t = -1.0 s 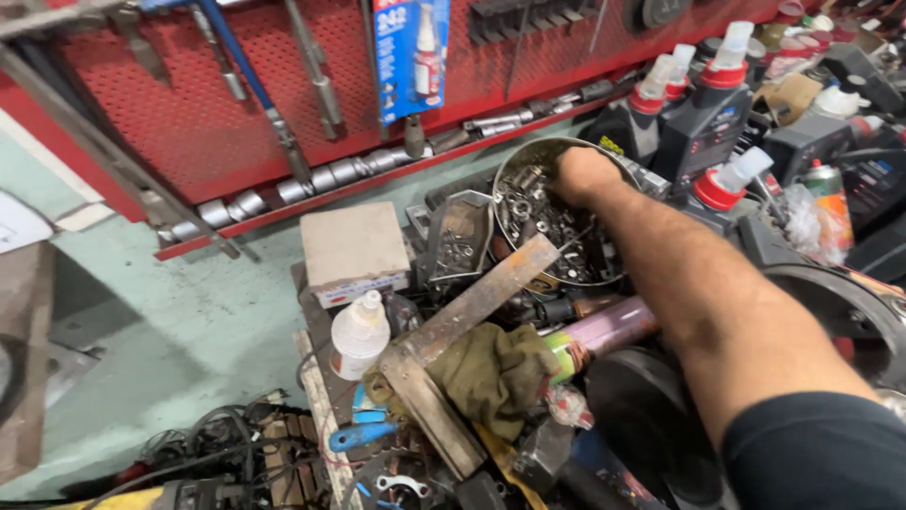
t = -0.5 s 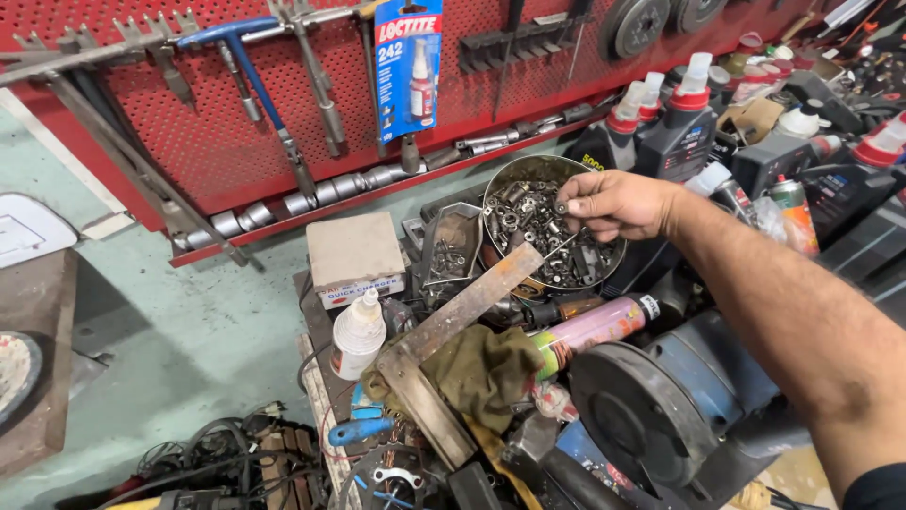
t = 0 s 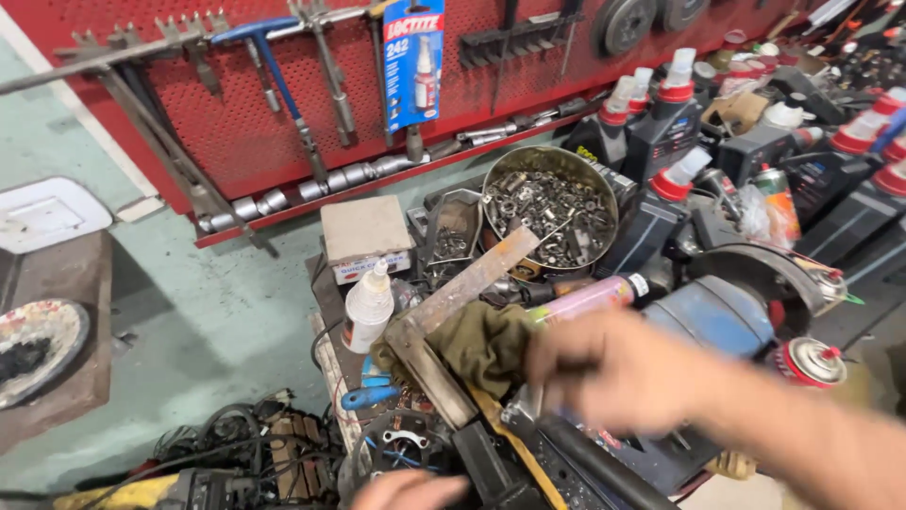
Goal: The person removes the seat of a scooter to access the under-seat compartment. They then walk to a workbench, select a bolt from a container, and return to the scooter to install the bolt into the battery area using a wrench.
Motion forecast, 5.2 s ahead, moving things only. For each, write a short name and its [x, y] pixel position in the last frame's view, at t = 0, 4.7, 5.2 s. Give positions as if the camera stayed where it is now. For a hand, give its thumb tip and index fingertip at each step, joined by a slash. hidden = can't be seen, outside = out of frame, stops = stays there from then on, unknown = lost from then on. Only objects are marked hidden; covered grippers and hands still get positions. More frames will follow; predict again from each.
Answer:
small metal bolt: hidden [706, 460] outside
left hand: outside/[488, 478] [696, 462]/[684, 410] [621, 283]/[612, 271]
right hand: [565, 393]/[536, 389] outside/[716, 468] outside

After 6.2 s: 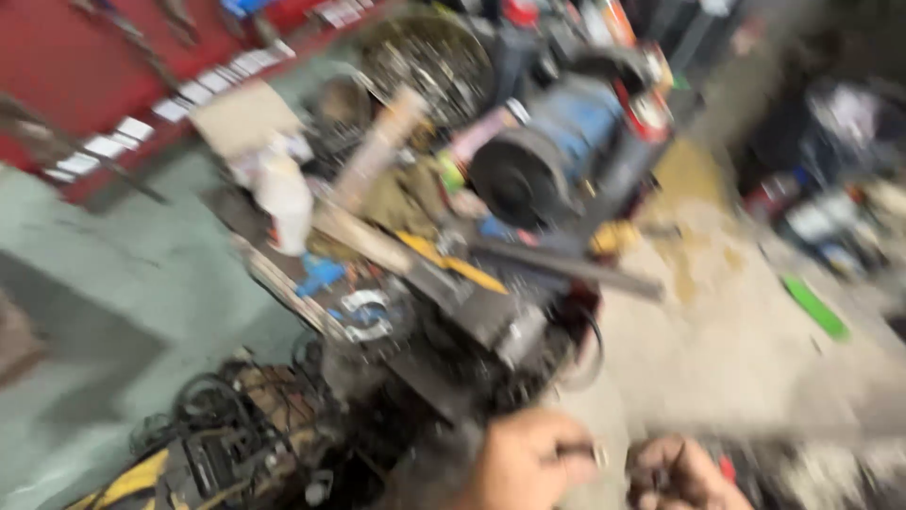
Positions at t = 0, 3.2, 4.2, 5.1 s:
small metal bolt: [596, 455] outside outside outside
left hand: [591, 462]/[593, 442] outside outside outside
right hand: [654, 503]/[646, 472] outside outside outside

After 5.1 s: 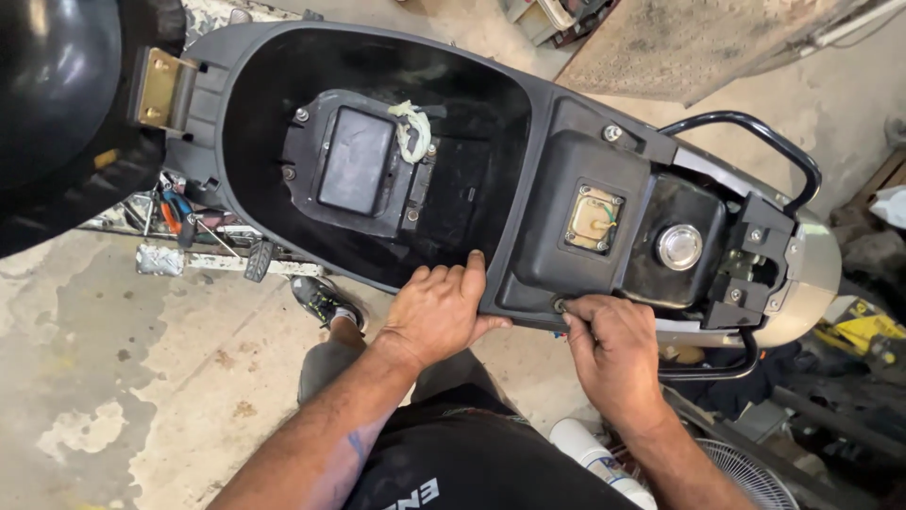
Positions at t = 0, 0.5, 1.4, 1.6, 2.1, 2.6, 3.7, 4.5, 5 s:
small metal bolt: [561, 306] [559, 305] [564, 304] [565, 305] [562, 309] [563, 306] [564, 309] [643, 344] [629, 331]
left hand: [505, 322]/[476, 251] [511, 327]/[475, 252] [514, 326]/[477, 254] [516, 323]/[478, 255] [503, 334]/[476, 258] [237, 180]/[171, 134] [519, 319]/[500, 245] [543, 336]/[516, 218] [526, 325]/[498, 226]
right hand: [566, 312]/[568, 315] [573, 312]/[571, 309] [576, 312]/[577, 306] [577, 314]/[579, 306] [576, 318]/[572, 312] [576, 320]/[574, 311] [573, 318]/[578, 312] [660, 346]/[674, 348] [643, 339]/[653, 335]

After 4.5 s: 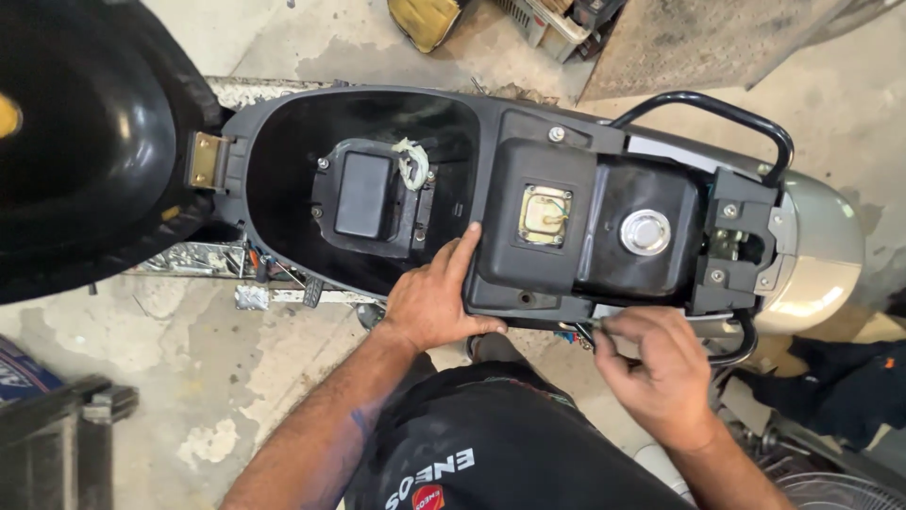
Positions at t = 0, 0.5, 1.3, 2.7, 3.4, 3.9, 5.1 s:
small metal bolt: [580, 327] [571, 318] [516, 297] hidden hidden hidden [534, 297]
left hand: [506, 330]/[473, 224] [502, 323]/[464, 234] [499, 326]/[469, 232] [484, 336]/[456, 237] [448, 315]/[440, 298] [369, 285]/[369, 295] [363, 276]/[361, 285]
right hand: [599, 329]/[610, 329] [585, 324]/[592, 318] [516, 304]/[518, 295] [517, 303]/[553, 306] [419, 231]/[426, 229] [433, 229]/[440, 224] [415, 242]/[417, 235]

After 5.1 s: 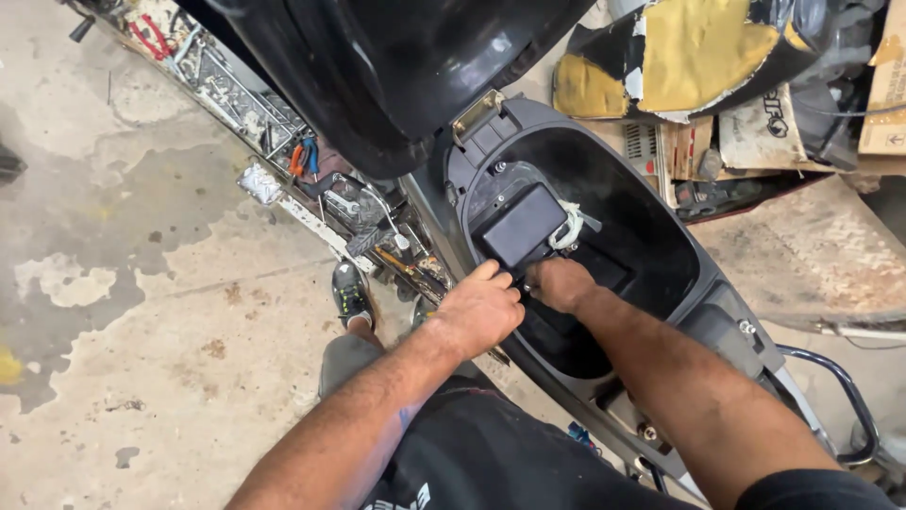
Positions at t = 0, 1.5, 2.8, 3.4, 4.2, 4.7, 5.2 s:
left hand: [518, 311]/[508, 316] [511, 338]/[490, 296] [478, 202]/[453, 135] [478, 196]/[450, 138] [483, 193]/[445, 135] [500, 231]/[442, 156] [488, 224]/[442, 158]
right hand: [529, 293]/[530, 286] [534, 291]/[530, 284] [530, 290]/[531, 284] [528, 286]/[531, 282] [532, 284]/[532, 282] [496, 212]/[499, 206] [476, 201]/[474, 203]

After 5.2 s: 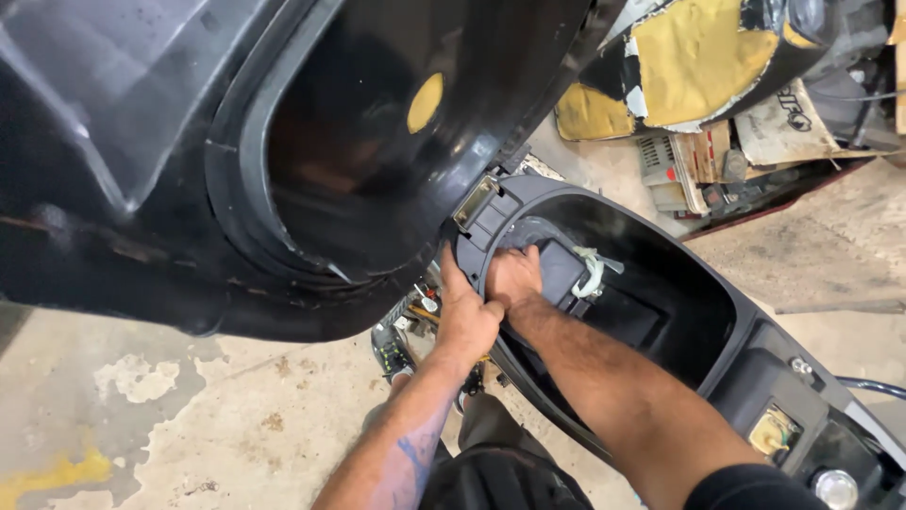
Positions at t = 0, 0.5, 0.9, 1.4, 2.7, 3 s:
left hand: [504, 302]/[450, 243] [501, 304]/[450, 240] [509, 297]/[450, 240] [491, 278]/[450, 238] stops
right hand: [492, 268]/[490, 268] [491, 271]/[492, 272] [494, 270]/[493, 275] [488, 275]/[491, 280] [513, 245]/[522, 242] [517, 247]/[523, 249]

